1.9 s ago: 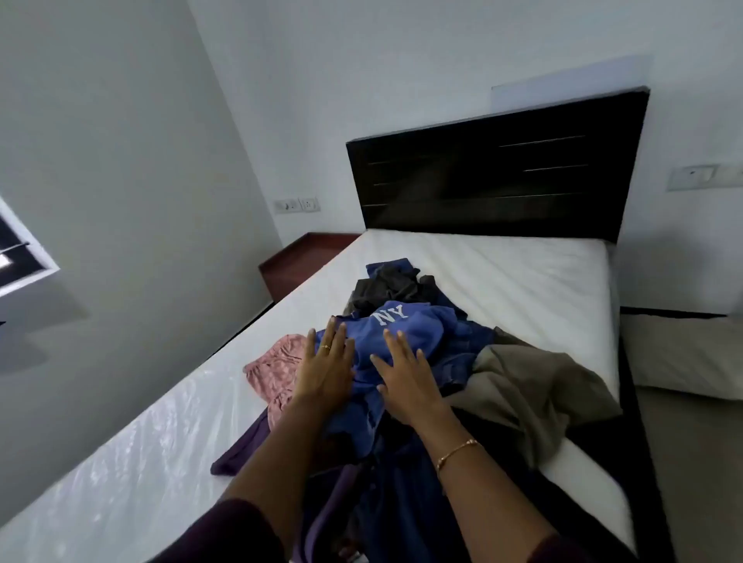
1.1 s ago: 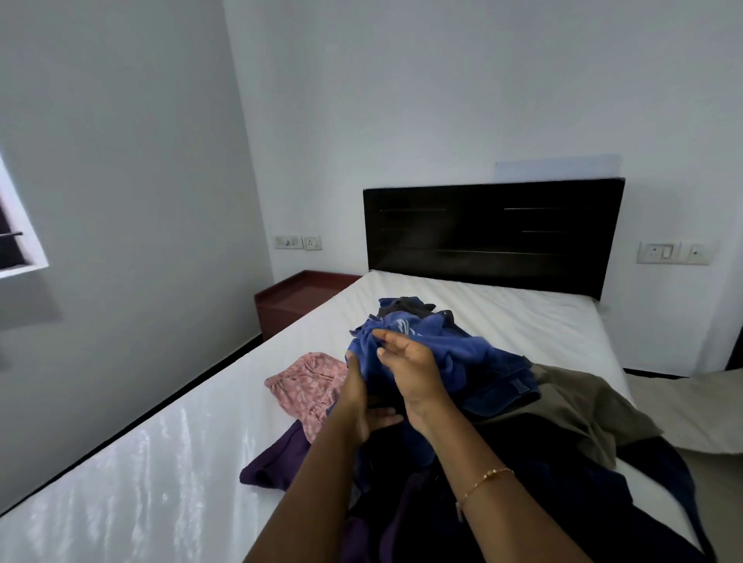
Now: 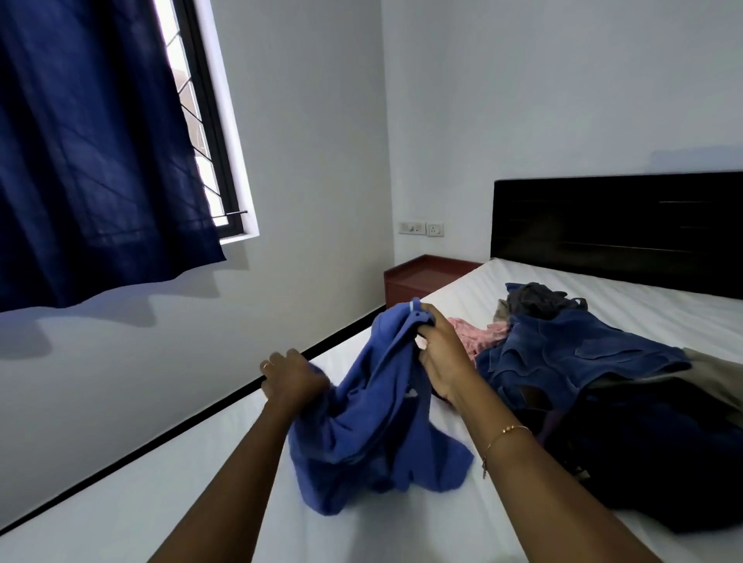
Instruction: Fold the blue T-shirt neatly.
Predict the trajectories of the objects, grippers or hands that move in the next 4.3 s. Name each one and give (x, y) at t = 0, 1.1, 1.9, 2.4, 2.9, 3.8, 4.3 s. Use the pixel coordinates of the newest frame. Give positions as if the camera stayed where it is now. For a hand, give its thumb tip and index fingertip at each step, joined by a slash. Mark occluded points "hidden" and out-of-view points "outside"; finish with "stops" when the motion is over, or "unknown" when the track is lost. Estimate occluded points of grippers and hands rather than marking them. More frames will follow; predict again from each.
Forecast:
blue NY polo T-shirt: (371, 418) (369, 461) (365, 472) (387, 473) (385, 479) (403, 369) (607, 302)
left hand: (321, 373)/(301, 366) (354, 371)/(345, 367) (316, 460)/(329, 451) (332, 456)/(333, 439) (408, 451)/(389, 411) (367, 256)/(397, 259) (539, 42)/(597, 40)
right hand: (394, 323)/(384, 317) (404, 398)/(412, 409) (390, 452)/(382, 438) (448, 400)/(442, 398) (433, 380)/(426, 380) (434, 257)/(395, 268) (579, 36)/(537, 63)

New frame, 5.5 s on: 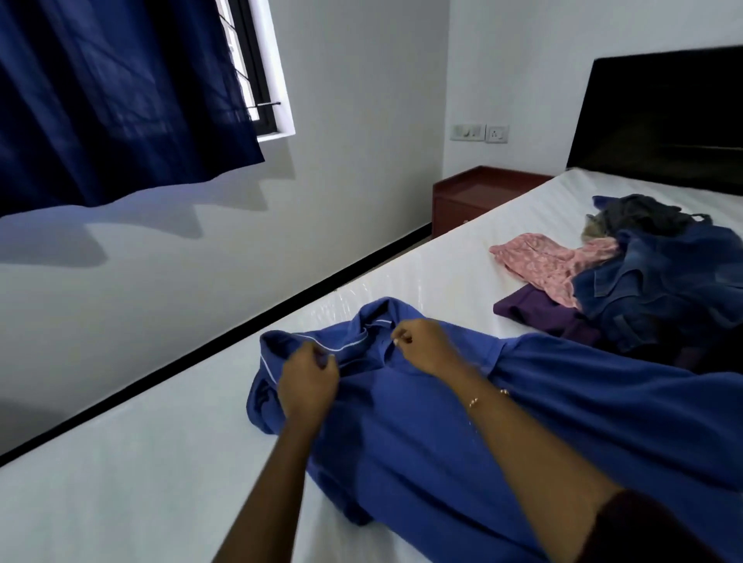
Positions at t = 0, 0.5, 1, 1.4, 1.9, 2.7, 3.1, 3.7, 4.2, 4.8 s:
blue NY polo T-shirt: (476, 430) (512, 443) (509, 467) (497, 436) (491, 426) (509, 434) (502, 428) (477, 420) (482, 423) (484, 424)
left hand: (317, 359)/(316, 360) (400, 429)/(390, 435) (371, 361)/(349, 344) (352, 314)/(350, 305) (362, 357)/(360, 331) (337, 359)/(340, 362) (353, 369)/(349, 385) (349, 367)/(345, 371) (350, 368)/(345, 380) (352, 360)/(351, 359)
right hand: (393, 340)/(388, 344) (417, 392)/(413, 393) (422, 375)/(422, 348) (419, 336)/(422, 299) (404, 316)/(402, 313) (374, 373)/(377, 365) (382, 362)/(380, 365) (376, 340)/(378, 351) (365, 354)/(357, 347) (357, 351)/(358, 344)

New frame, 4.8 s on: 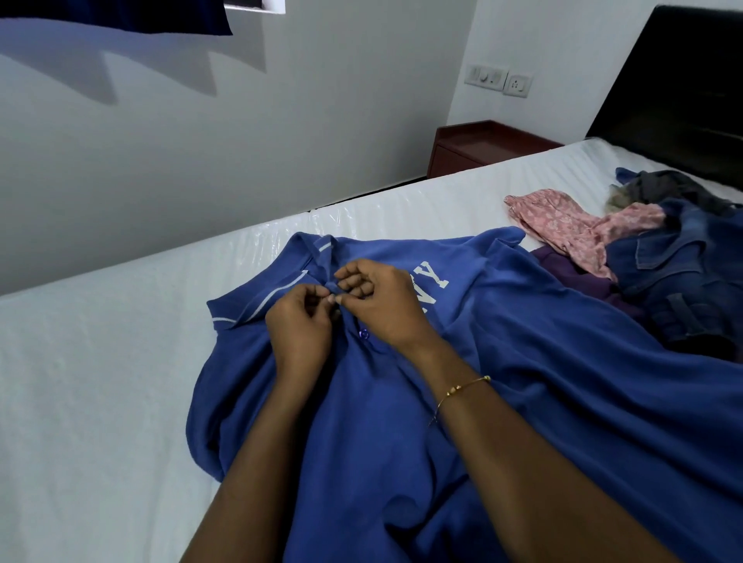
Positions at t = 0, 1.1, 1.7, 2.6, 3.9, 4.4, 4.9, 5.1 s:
blue NY polo T-shirt: (470, 400) (464, 405) (455, 408) (463, 415) (459, 416) (467, 421) stops
left hand: (318, 299)/(317, 298) (322, 288)/(301, 274) (264, 313)/(276, 294) (334, 342)/(320, 348) (353, 310)/(353, 311) (365, 314)/(360, 312) (357, 312)/(353, 312) (352, 318)/(355, 315)
right hand: (326, 292)/(328, 283) (337, 294)/(334, 279) (303, 294)/(302, 275) (340, 338)/(339, 328) (385, 294)/(372, 305) (364, 289)/(370, 282) (374, 305)/(368, 290) (373, 305)/(368, 288)

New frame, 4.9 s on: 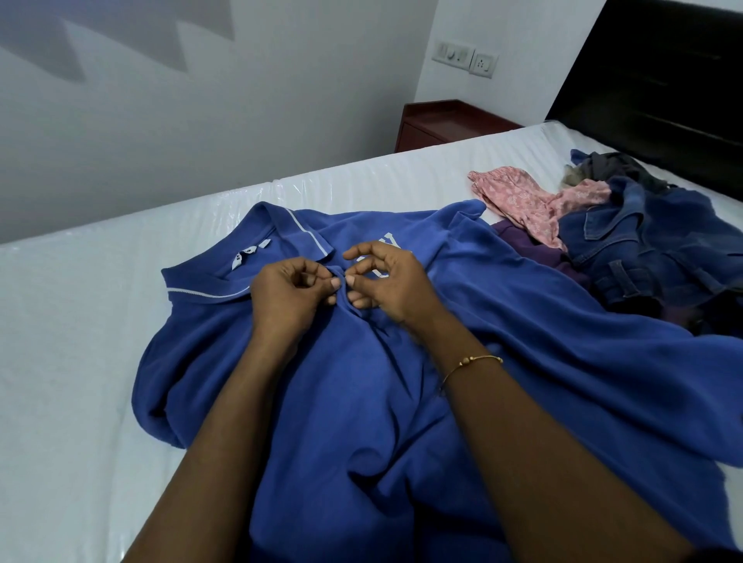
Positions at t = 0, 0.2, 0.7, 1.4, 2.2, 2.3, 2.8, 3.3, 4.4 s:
blue NY polo T-shirt: (432, 385) (432, 385) (426, 383) (443, 384) (490, 369) (497, 374) (588, 307) outside hidden
left hand: (323, 282)/(319, 282) (317, 288)/(320, 285) (331, 282)/(323, 285) (321, 275)/(306, 263) (317, 210)/(339, 230) (403, 170)/(424, 196) (643, 202)/(587, 160) outside unknown
right hand: (340, 277)/(334, 263) (339, 278)/(334, 261) (333, 285)/(336, 263) (346, 286)/(339, 273) (288, 251)/(302, 226) (362, 219)/(370, 205) (691, 164)/(688, 146) outside unknown

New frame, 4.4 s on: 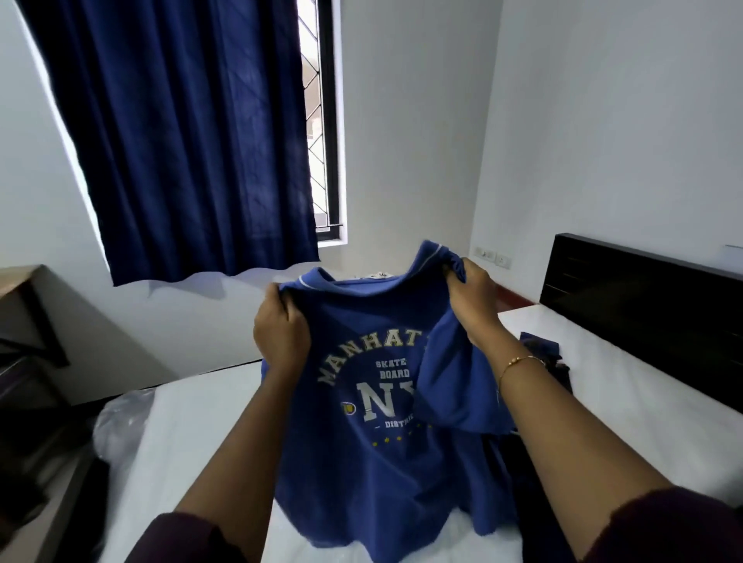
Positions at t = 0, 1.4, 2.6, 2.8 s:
blue NY polo T-shirt: (389, 406) (317, 553) (299, 468) (299, 468)
left hand: (266, 299)/(276, 302) (199, 440)/(205, 446) (274, 433)/(245, 414) (282, 431)/(270, 416)
right hand: (432, 271)/(430, 286) (349, 402)/(354, 409) (315, 420)/(323, 399) (325, 429)/(330, 412)

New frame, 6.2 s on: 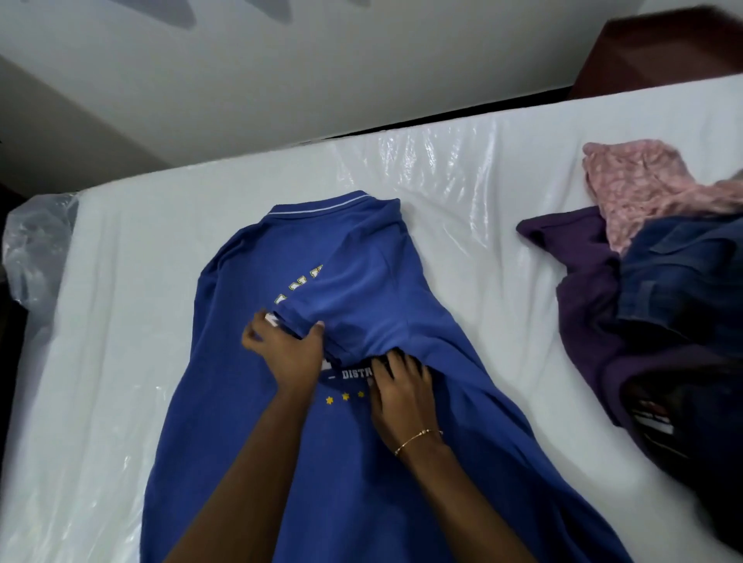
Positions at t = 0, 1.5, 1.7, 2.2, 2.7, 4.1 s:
blue NY polo T-shirt: (342, 406) (336, 436) (335, 446) (326, 454) (328, 446) (324, 405)
left hand: (318, 330)/(269, 316) (436, 363)/(447, 385) (441, 413)/(431, 445) (391, 428)/(369, 451) (367, 419)/(368, 432) (311, 308)/(305, 293)
right hand: (366, 380)/(364, 367) (471, 511)/(476, 493) (436, 527)/(445, 500) (396, 537)/(405, 545) (389, 441)/(392, 443) (354, 321)/(343, 304)

